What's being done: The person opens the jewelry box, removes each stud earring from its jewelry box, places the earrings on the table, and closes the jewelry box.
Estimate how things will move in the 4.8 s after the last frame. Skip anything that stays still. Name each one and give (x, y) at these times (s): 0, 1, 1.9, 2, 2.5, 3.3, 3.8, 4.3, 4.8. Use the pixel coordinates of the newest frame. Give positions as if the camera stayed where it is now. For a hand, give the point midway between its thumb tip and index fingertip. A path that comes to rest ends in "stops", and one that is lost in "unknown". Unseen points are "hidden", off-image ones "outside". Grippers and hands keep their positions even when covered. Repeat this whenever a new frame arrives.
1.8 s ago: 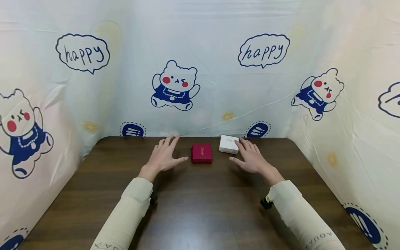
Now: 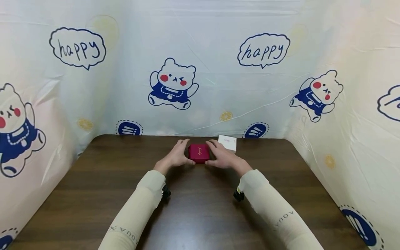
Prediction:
red jewelry box lid: (199, 151) (198, 152) (200, 157) (201, 158) (203, 165) (204, 172) stops
red jewelry box base with black lining: (199, 161) (197, 162) (199, 167) (199, 168) (201, 176) (201, 183) stops
left hand: (186, 151) (187, 152) (189, 158) (189, 159) (191, 166) (192, 173) stops
right hand: (200, 152) (193, 153) (196, 159) (196, 160) (198, 167) (199, 174) (194, 173) unknown

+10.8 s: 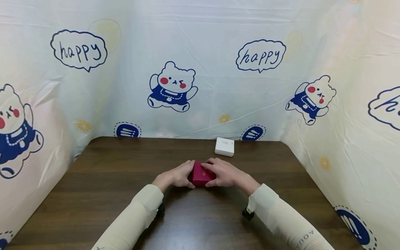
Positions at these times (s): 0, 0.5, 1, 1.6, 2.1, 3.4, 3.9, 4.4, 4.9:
red jewelry box lid: (202, 173) (203, 173) (203, 171) (205, 170) (207, 168) (213, 167) (214, 167) (216, 167) (219, 166)
red jewelry box base with black lining: (200, 185) (200, 185) (200, 184) (200, 184) (202, 180) (203, 177) stops
right hand: (198, 175) (197, 175) (197, 174) (199, 173) (202, 171) (207, 170) (209, 169) (212, 169) (215, 168)

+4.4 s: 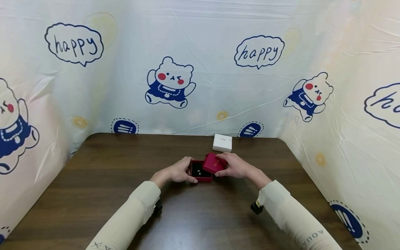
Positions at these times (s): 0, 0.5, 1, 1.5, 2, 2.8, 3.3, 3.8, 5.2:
red jewelry box lid: (214, 163) (216, 163) (219, 162) (225, 161) (229, 163) (231, 162) (224, 164) (234, 162) (234, 162)
right hand: (209, 165) (213, 165) (217, 163) (222, 163) (226, 164) (227, 164) (220, 165) (212, 164) (197, 169)

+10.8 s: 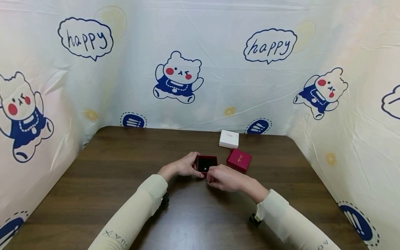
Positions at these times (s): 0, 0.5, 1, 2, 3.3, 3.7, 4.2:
small silver stud earring: (208, 183) (207, 190) stops
right hand: (203, 185) (203, 192) (202, 188) (201, 173) (200, 169) stops

